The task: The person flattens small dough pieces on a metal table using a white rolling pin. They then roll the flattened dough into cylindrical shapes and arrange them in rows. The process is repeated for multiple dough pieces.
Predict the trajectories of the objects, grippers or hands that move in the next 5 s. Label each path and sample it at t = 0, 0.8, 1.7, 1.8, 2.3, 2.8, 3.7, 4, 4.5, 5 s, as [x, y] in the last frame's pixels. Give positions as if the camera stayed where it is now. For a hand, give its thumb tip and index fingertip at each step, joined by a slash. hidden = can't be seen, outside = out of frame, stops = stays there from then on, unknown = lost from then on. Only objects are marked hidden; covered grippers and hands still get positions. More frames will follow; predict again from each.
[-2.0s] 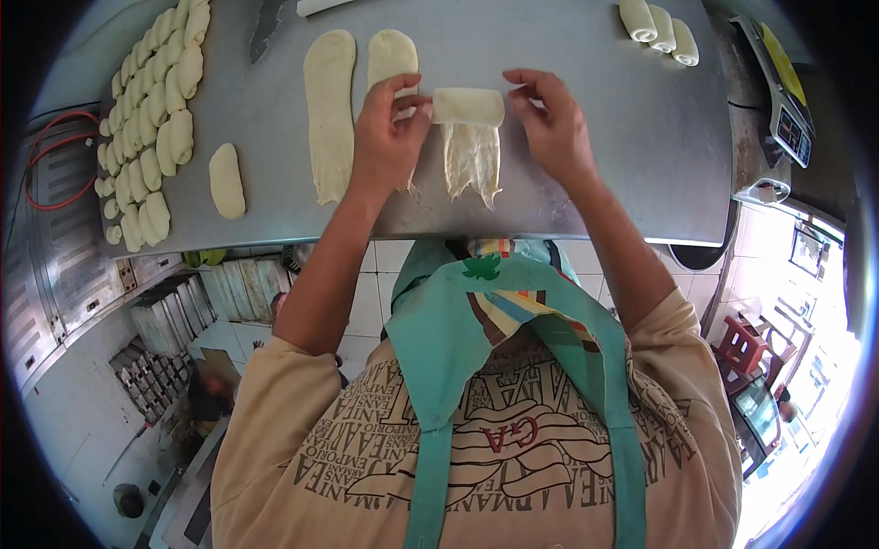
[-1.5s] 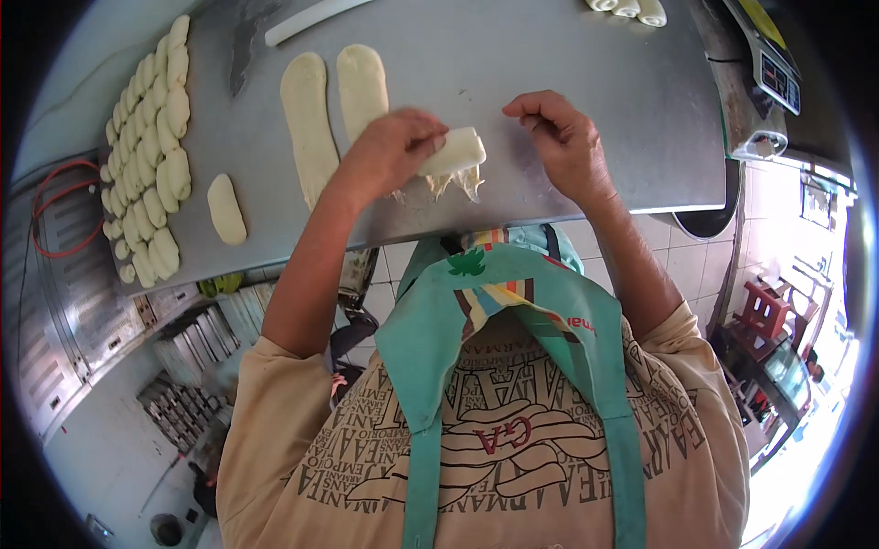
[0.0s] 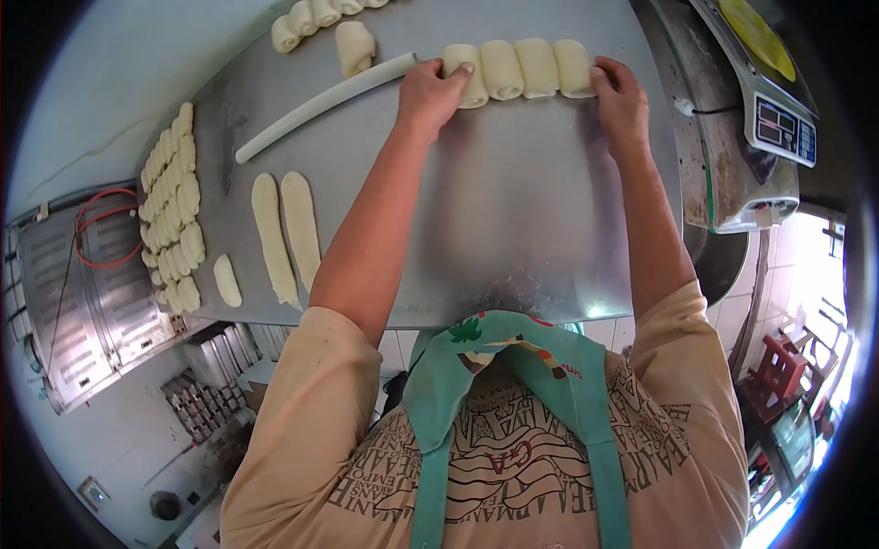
dough strip rolled into a cylinder: [301, 231] [313, 234] [299, 247] [298, 245] [292, 259] [298, 251] [291, 286] [312, 292] [435, 224] [611, 71]
left hand: [466, 70]/[453, 72] [304, 172]/[308, 157] [302, 199]/[303, 188] [298, 194]/[299, 183] [291, 221]/[295, 212] [308, 223]/[312, 199] [309, 278]/[310, 249] [325, 295]/[320, 266] [461, 236]/[439, 187] [436, 84]/[405, 77]
right hand: [597, 70]/[602, 61] [321, 161]/[318, 155] [326, 192]/[322, 184] [327, 183]/[324, 175] [328, 221]/[329, 213] [326, 219]/[330, 199] [332, 270]/[324, 254] [401, 256]/[400, 234] [458, 214]/[457, 189] [608, 57]/[612, 64]

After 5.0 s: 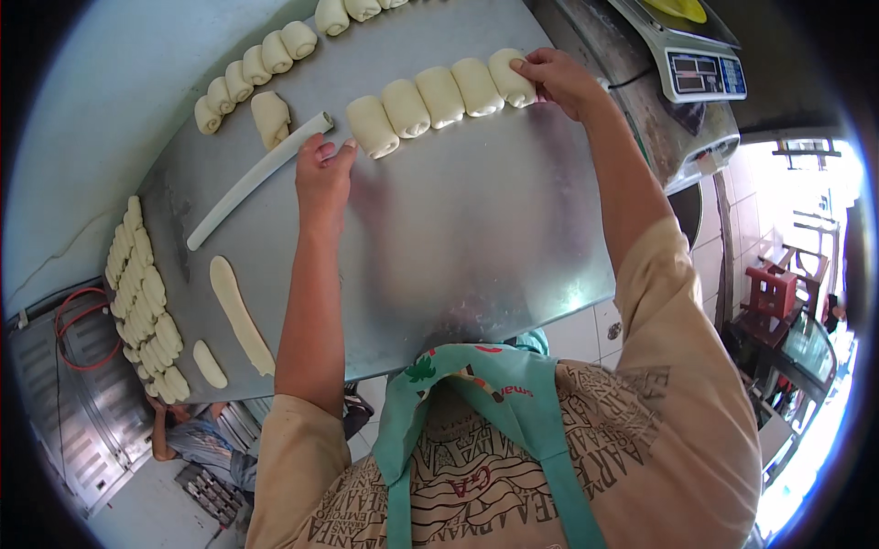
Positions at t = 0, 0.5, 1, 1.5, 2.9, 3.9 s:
left hand: [351, 136]/[323, 135] [377, 121]/[368, 124] [377, 130]/[364, 126] [367, 155]/[347, 144] [243, 263]/[230, 252] [224, 253]/[222, 241]
right hand: [510, 62]/[518, 66] [508, 62]/[515, 62] [512, 67]/[528, 47] [518, 55]/[520, 47] [536, 59]/[541, 57] [238, 240]/[244, 228]

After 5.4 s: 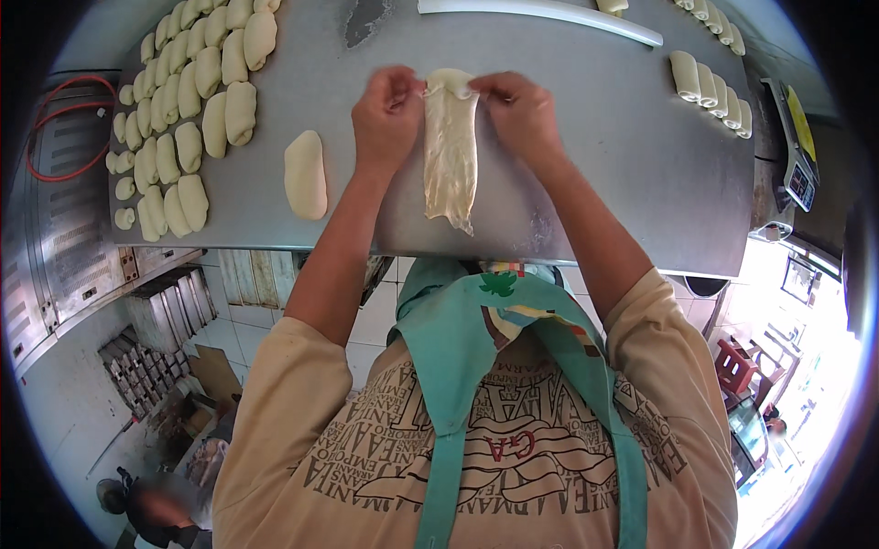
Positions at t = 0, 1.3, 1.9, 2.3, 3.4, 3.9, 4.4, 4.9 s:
dough strip rolled into a cylinder: [450, 145] [453, 172] [454, 205] [462, 207] hidden [678, 181] [674, 176] [675, 171]
left hand: [420, 92]/[423, 81] [433, 159]/[439, 132] [438, 231]/[448, 182] [467, 227]/[459, 188] [522, 115]/[530, 116] [645, 155]/[634, 129] [647, 184]/[680, 156] [650, 187]/[668, 153]
right hand: [484, 92]/[476, 80] [567, 148]/[554, 134] [611, 194]/[603, 178] [604, 193]/[597, 181] [813, 316]/[832, 330] [680, 235]/[696, 224] [663, 203]/[681, 178] [662, 198]/[679, 167]

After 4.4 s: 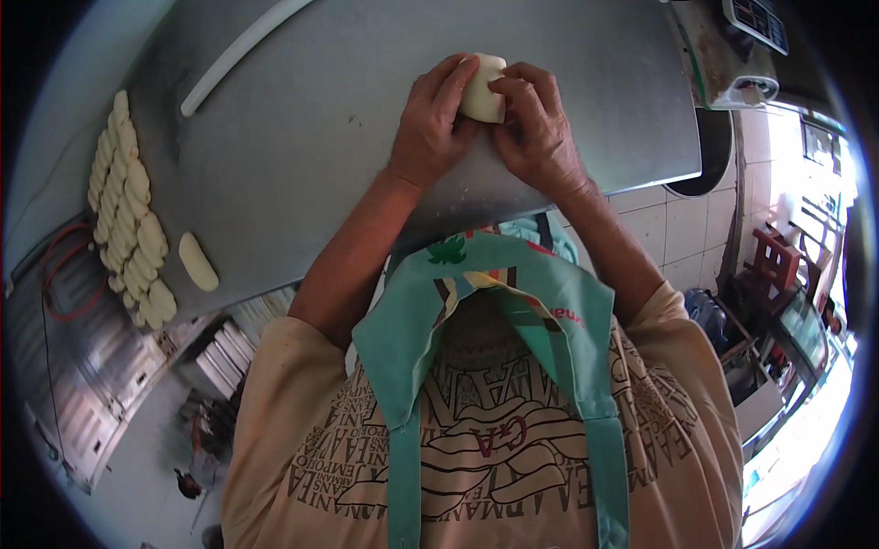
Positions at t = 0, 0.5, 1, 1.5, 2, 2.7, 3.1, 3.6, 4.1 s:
dough strip rolled into a cylinder: [482, 88] [478, 82] [473, 91] [491, 76] outside outside outside outside outside
left hand: [471, 113]/[478, 57] [470, 116]/[456, 66] [464, 107]/[462, 104] [472, 86]/[461, 71] outside outside outside outside outside
right hand: [503, 125]/[498, 84] [495, 120]/[485, 72] [467, 89]/[458, 51] [486, 69]/[487, 49] outside outside outside outside outside

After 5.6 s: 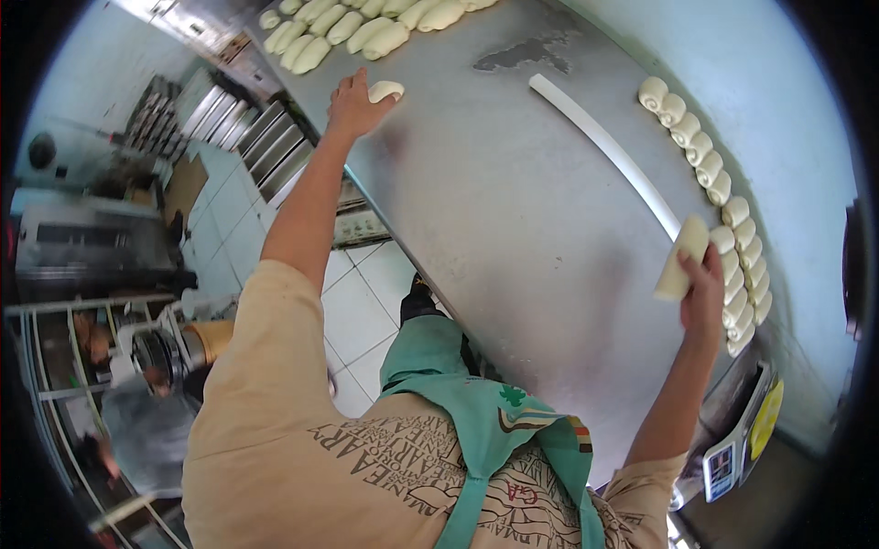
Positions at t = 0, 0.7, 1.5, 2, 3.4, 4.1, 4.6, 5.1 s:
oblong dough piece: [383, 92] [476, 202] [499, 223] [514, 224] [488, 225] stops
oblong dough piece: [683, 258] [519, 259] [527, 262] stops
oblong dough piece: hidden hidden hidden hidden outside outside outside [365, 43]
oblong dough piece: hidden hidden hidden hidden outside outside outside [393, 39]
oblong dough piece: hidden hidden hidden hidden outside outside outside [486, 134]
oblong dough piece: hidden hidden hidden hidden outside outside outside [472, 126]
left hand: [388, 102]/[360, 76] [501, 207]/[493, 167] [510, 224]/[521, 192] [518, 254]/[526, 214] [283, 14]/[268, 16] outside outside [402, 49]/[414, 30]
right hand: [680, 250]/[687, 232] [515, 249]/[556, 257] [532, 256]/[564, 237] [523, 263]/[560, 251] [400, 110]/[409, 96] outside outside [487, 139]/[531, 121]

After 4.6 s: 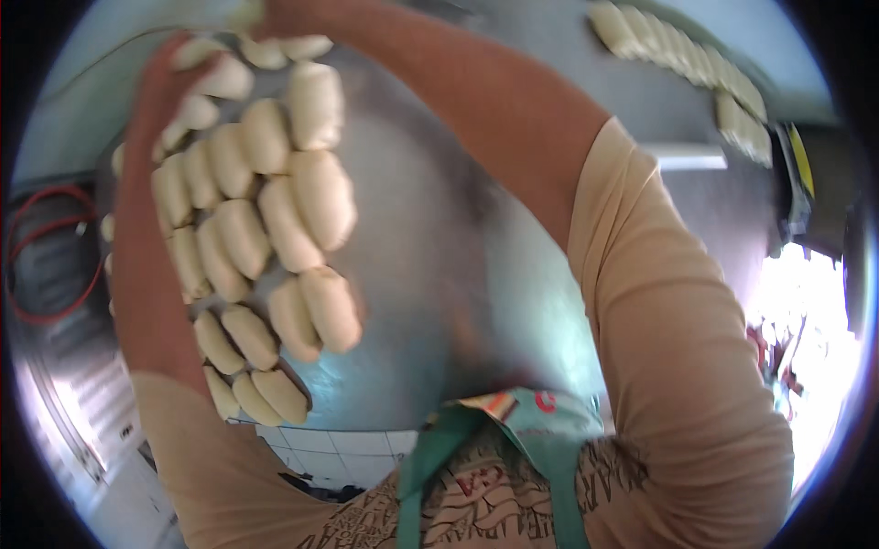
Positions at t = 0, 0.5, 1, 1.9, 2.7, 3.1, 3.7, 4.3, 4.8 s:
oblong dough piece: [196, 54] [495, 462] [506, 362] [465, 349] [475, 355] stops
oblong dough piece: [224, 77] [513, 427] [535, 333] [557, 347] [546, 346] stops
oblong dough piece: [262, 49] [676, 375] [708, 311] [711, 309] [711, 309] [711, 309] [713, 304] [713, 305] [719, 337]
oblong dough piece: [305, 47] [701, 419] [725, 332] [729, 306] [729, 306] [729, 306] [732, 309] [723, 304] [723, 304]
white rolling pin: [683, 159] [683, 159] [683, 159] [683, 159] [683, 159] [683, 159] [683, 159] [683, 159] [692, 198]
left hand: [219, 56]/[200, 37] [517, 408]/[483, 373] [528, 312]/[519, 270] [473, 346]/[444, 312] [640, 327]/[638, 282] [653, 337]/[656, 302] [713, 311]/[714, 274] [704, 320]/[707, 284] [701, 336]/[715, 313]
right hand: [263, 34]/outside [690, 389]/[706, 339] [724, 308]/[733, 283] [559, 351]/[571, 308] [657, 317]/[670, 281] [695, 322]/[708, 289] [735, 307]/[736, 281] [731, 245]/[743, 210] [705, 202]/[708, 179]

